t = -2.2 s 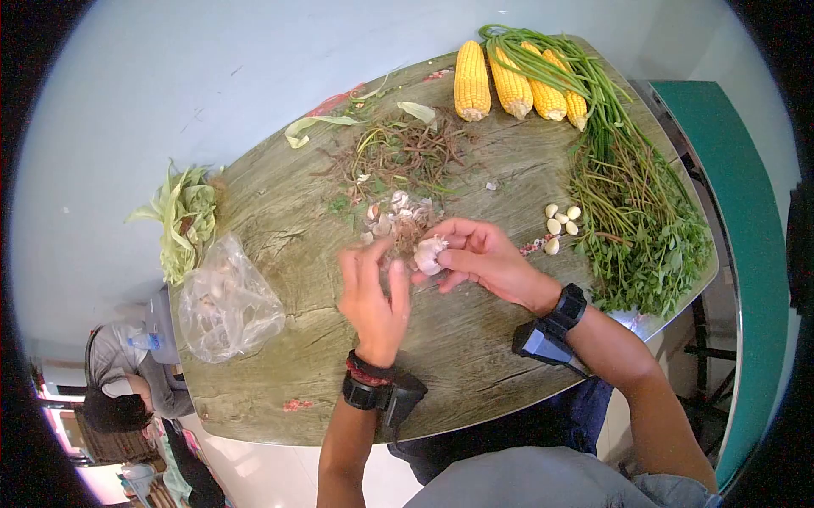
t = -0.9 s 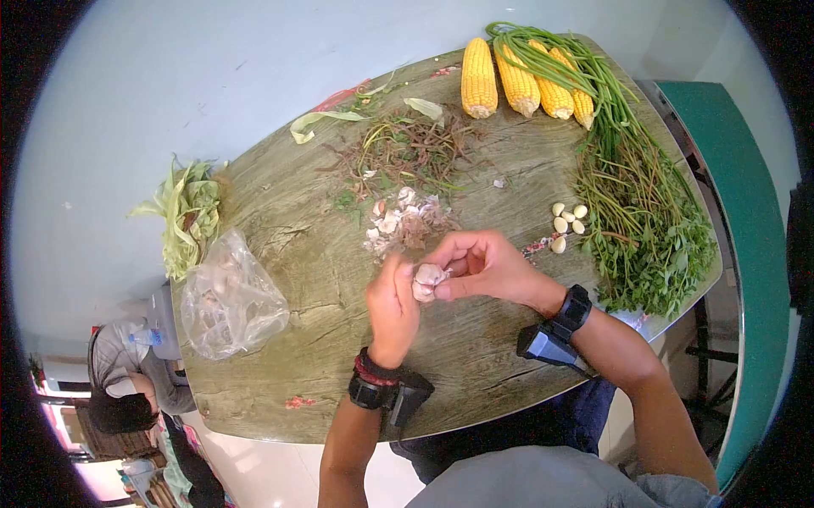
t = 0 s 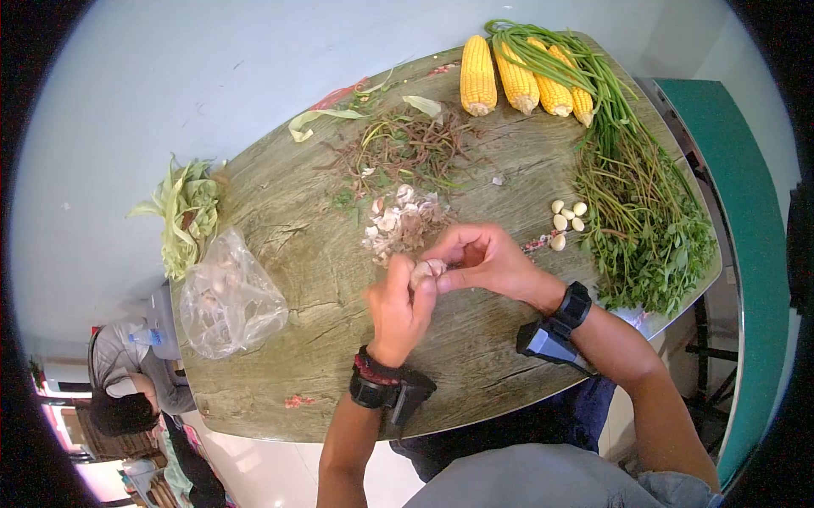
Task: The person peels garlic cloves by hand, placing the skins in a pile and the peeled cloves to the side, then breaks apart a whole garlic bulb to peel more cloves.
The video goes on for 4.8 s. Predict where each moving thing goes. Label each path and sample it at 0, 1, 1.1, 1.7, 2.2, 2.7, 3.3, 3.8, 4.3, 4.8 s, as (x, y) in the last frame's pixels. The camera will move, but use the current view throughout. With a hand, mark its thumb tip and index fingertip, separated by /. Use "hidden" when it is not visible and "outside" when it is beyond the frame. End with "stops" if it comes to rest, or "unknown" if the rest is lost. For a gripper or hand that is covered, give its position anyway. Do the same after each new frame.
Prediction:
garlic bulb: (427, 272) (426, 259) (425, 262) (430, 274) (431, 258) (427, 264) (435, 250) (426, 259) (435, 273) (426, 266)
left hand: (435, 272)/(416, 273) (428, 265)/(412, 266) (431, 264)/(414, 264) (409, 267)/(416, 279) (400, 253)/(384, 248) (418, 266)/(415, 266) (416, 260)/(411, 258) (432, 266)/(414, 258) (419, 274)/(426, 276) (403, 267)/(402, 258)
right hand: (439, 285)/(428, 260) (438, 268)/(429, 253) (437, 273)/(429, 255) (439, 284)/(431, 268) (447, 260)/(426, 242) (439, 273)/(437, 256) (450, 249)/(430, 228) (438, 271)/(430, 243) (441, 293)/(437, 270) (439, 277)/(429, 253)

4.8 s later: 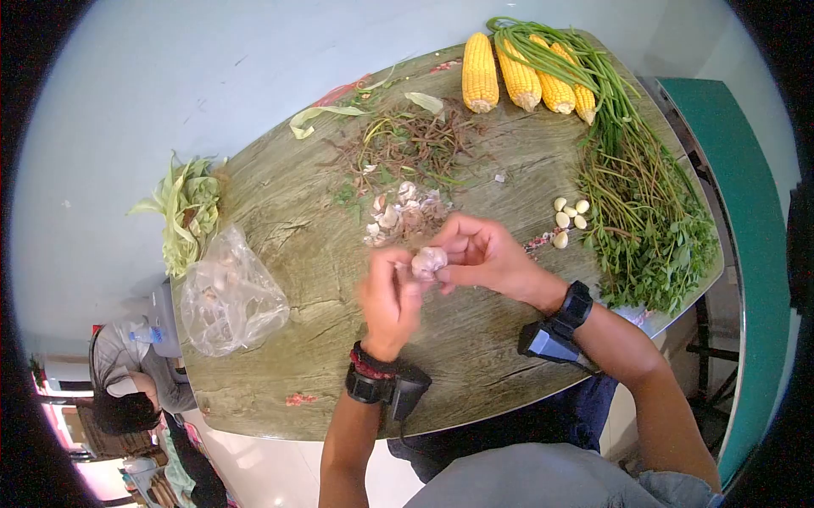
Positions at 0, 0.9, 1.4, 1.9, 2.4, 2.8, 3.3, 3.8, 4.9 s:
garlic bulb: (429, 263) (435, 247) (434, 255) (436, 263) (437, 272) (471, 235) hidden hidden hidden
left hand: (405, 264)/(404, 256) (431, 264)/(414, 247) (438, 270)/(423, 252) (442, 274)/(432, 268) (413, 267)/(432, 276) (430, 263)/(428, 244) (425, 258)/(424, 240) (427, 263)/(417, 256) (424, 266)/(418, 253)
right hand: (441, 274)/(431, 250) (446, 248)/(428, 232) (436, 263)/(429, 246) (440, 256)/(439, 252) (442, 253)/(441, 253) (452, 239)/(472, 231) (451, 255)/(437, 232) (449, 259)/(443, 248) (441, 269)/(430, 252)

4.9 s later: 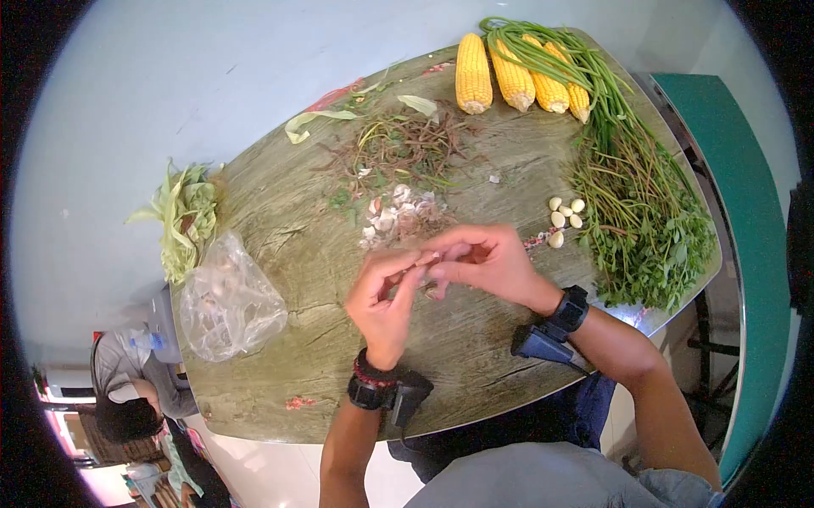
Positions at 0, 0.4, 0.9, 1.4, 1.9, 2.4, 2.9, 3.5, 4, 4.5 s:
pale garlic clove: (429, 258) (430, 265) (432, 270) (438, 263) (440, 264) (442, 265) (445, 266) (433, 266) (435, 264) (432, 271)
left hand: (419, 268)/(412, 256) (433, 276)/(422, 260) (443, 279)/(431, 259) (433, 275)/(425, 255) (452, 290)/(447, 277) (444, 290)/(445, 281) (429, 276)/(424, 261) (419, 268)/(417, 262) (427, 276)/(423, 265) (422, 277)/(417, 271)
right hand: (436, 271)/(425, 255) (436, 266)/(428, 261) (437, 268)/(435, 272) (440, 286)/(440, 244) (433, 305)/(460, 274) (432, 302)/(454, 277) (446, 261)/(431, 237) (439, 278)/(430, 266) (440, 277)/(434, 271) (438, 282)/(432, 276)

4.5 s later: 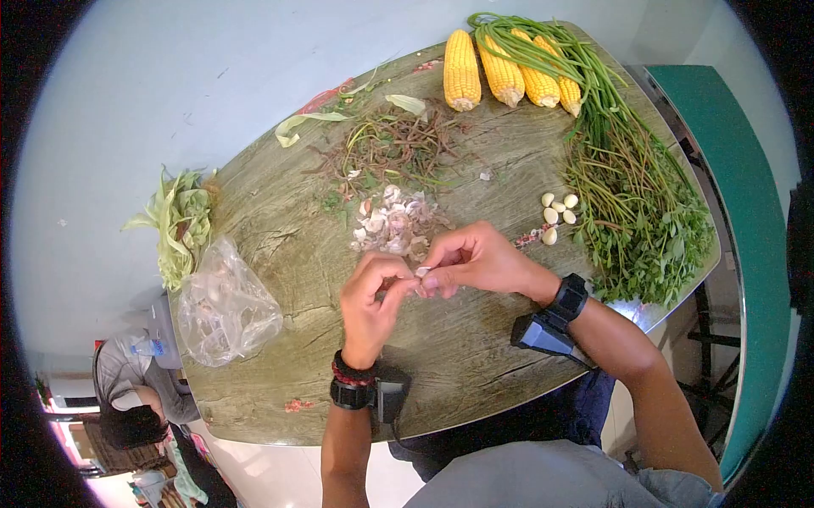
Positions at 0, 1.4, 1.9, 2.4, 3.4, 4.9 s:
pale garlic clove: (422, 272) (420, 267) (418, 269) (426, 252) (418, 261) (416, 268)
left hand: (413, 278)/(407, 272) (409, 270)/(407, 261) (403, 265)/(401, 265) (383, 260)/(385, 262) (408, 271)/(404, 259) (406, 272)/(404, 265)
right hand: (429, 283)/(423, 277) (425, 275)/(418, 268) (425, 275)/(417, 268) (433, 255)/(419, 251) (427, 262)/(415, 254) (428, 271)/(414, 262)

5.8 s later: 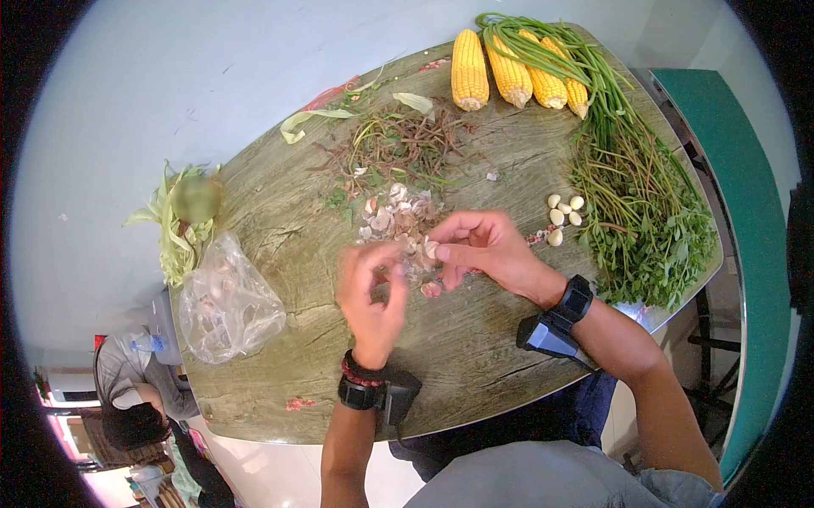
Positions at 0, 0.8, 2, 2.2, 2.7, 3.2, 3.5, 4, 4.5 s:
pale garlic clove: (431, 249) (425, 264) (428, 268) (429, 264) (429, 273) (428, 270) (426, 259) (428, 258) (431, 248)
left hand: (399, 263)/(395, 248) (412, 269)/(412, 256) (414, 272)/(413, 260) (416, 271)/(415, 261) (414, 274)/(408, 268) (385, 271)/(377, 267) (386, 262)/(382, 251) (412, 271)/(411, 255) (396, 265)/(396, 248)
right hand: (441, 251)/(429, 243) (434, 265)/(426, 261) (434, 268)/(424, 263) (435, 265)/(427, 259) (432, 288)/(424, 271) (431, 285)/(426, 271) (432, 269)/(420, 257) (438, 256)/(431, 249) (445, 245)/(433, 238)

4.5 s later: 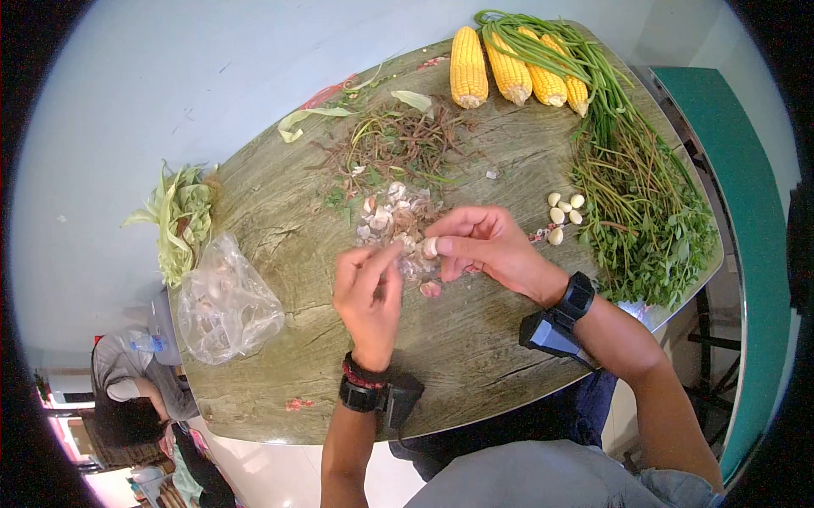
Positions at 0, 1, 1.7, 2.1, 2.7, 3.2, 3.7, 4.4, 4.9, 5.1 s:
pale garlic clove: (430, 248) (427, 265) (428, 265) (427, 265) (429, 275) (428, 283) (428, 279) (435, 267) stops
left hand: (394, 265)/(395, 247) (415, 274)/(415, 258) (420, 277)/(413, 261) (416, 275)/(414, 263) (415, 277)/(409, 273) (405, 274)/(399, 270) (408, 276)/(401, 274) (398, 263)/(392, 244) (426, 277)/(425, 263) (423, 273)/(420, 267)
right hand: (444, 244)/(432, 238) (434, 266)/(430, 259) (436, 266)/(431, 260) (437, 267)/(432, 261) (434, 281)/(426, 267) (436, 290)/(422, 277) (432, 292)/(418, 265) (434, 284)/(430, 264) (434, 280)/(433, 257) (434, 272)/(434, 256)

